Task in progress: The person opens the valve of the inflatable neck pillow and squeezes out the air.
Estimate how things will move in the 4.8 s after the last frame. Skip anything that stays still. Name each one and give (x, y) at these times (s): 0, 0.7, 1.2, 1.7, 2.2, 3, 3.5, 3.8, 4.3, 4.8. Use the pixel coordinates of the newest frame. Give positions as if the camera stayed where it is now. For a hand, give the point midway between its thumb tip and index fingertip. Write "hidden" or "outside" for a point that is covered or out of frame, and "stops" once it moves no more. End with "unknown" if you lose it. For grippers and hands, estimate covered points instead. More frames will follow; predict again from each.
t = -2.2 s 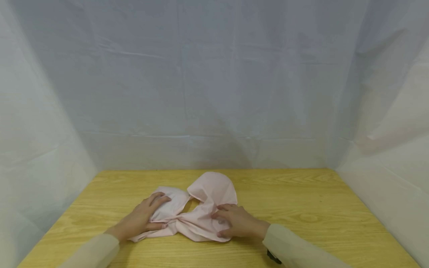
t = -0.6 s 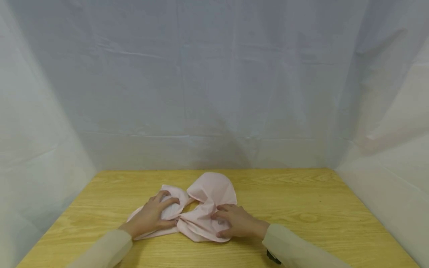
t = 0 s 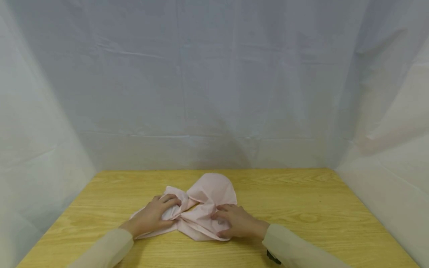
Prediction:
left hand: (176, 210) (182, 207) (185, 203) (184, 204) (188, 202) (193, 205) (190, 208) (190, 208) (191, 208) (192, 203)

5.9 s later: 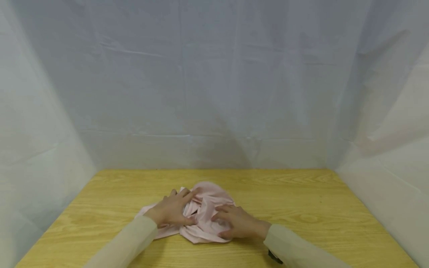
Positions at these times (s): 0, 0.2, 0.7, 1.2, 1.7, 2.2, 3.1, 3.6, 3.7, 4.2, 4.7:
left hand: (194, 202) (194, 202) (194, 207) (195, 201) (195, 201) (196, 202) (196, 202) (195, 210) (194, 213) stops

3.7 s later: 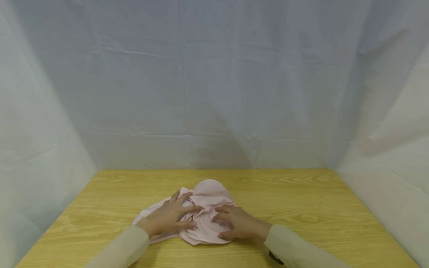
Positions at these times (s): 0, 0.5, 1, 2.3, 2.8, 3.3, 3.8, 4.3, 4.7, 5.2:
right hand: (210, 225) (211, 225) (212, 224) (211, 226) (211, 227) (212, 226) (212, 226) (212, 221) (212, 216) (211, 215)

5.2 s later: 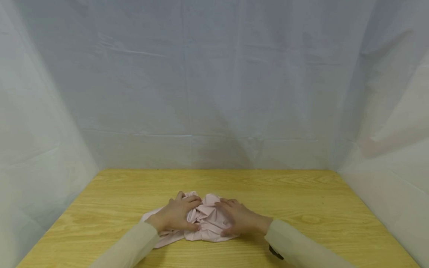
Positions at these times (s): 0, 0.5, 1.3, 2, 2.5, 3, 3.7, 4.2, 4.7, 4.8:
left hand: (198, 212) (198, 213) (193, 213) (191, 214) (185, 216) (184, 219) (182, 216) (183, 218) (183, 213) (186, 211)

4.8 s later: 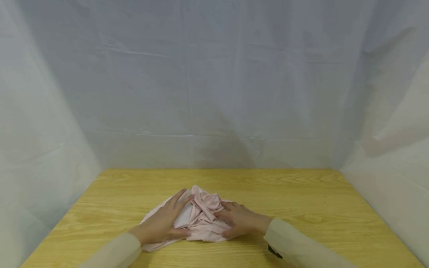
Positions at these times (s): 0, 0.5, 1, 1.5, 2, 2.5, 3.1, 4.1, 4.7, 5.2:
left hand: (188, 211) (197, 212) (198, 213) (199, 213) (199, 216) (198, 219) (198, 219) (200, 219) stops

